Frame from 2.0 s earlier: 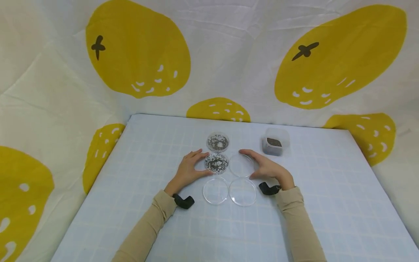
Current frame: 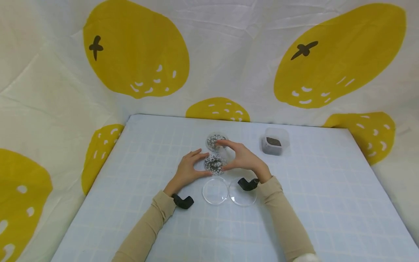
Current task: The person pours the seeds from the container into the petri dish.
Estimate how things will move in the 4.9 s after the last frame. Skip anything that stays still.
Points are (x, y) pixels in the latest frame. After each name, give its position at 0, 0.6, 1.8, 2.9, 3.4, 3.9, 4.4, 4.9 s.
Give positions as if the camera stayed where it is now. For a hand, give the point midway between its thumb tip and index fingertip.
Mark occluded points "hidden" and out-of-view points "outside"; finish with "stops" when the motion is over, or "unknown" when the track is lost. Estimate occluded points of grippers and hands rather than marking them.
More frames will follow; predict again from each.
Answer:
clear petri dish lid: (224, 156) (214, 161) stops
left hand: (209, 165) (209, 164) (206, 161) (205, 160) (204, 159) (198, 170) (204, 186) (212, 189)
right hand: (219, 157) (209, 162) (209, 167) (208, 166) (211, 160) (247, 136) (289, 129) (282, 142)

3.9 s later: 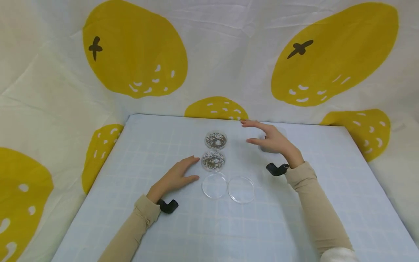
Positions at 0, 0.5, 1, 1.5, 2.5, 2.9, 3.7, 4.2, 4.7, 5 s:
clear plastic seed container: (272, 140) (272, 140) (273, 140) (272, 141) (271, 138) (257, 144) (236, 158) (226, 165) stops
left hand: (197, 169) (203, 184) (211, 187) stops
right hand: (245, 134) (286, 127) (280, 140) (276, 143) (273, 138) (261, 145) (237, 157) (231, 163) stops

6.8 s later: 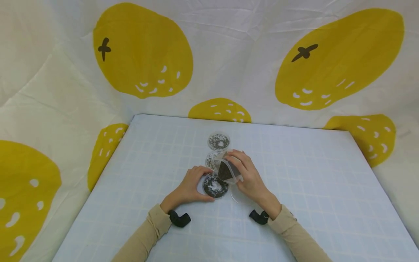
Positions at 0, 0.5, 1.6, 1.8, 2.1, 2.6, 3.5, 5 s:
clear plastic seed container: (227, 169) (228, 168) (266, 144) (273, 143) (276, 149) stops
right hand: (235, 166) (235, 166) (267, 145) (275, 144) (279, 148) (281, 150) (263, 173) (234, 181)

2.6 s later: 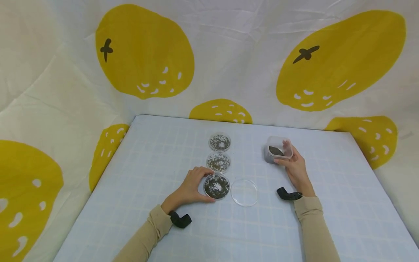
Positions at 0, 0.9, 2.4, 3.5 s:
clear petri dish lid: (244, 193) (244, 193) (241, 185) (216, 185)
right hand: (282, 151) (264, 174) (235, 182) (210, 189)

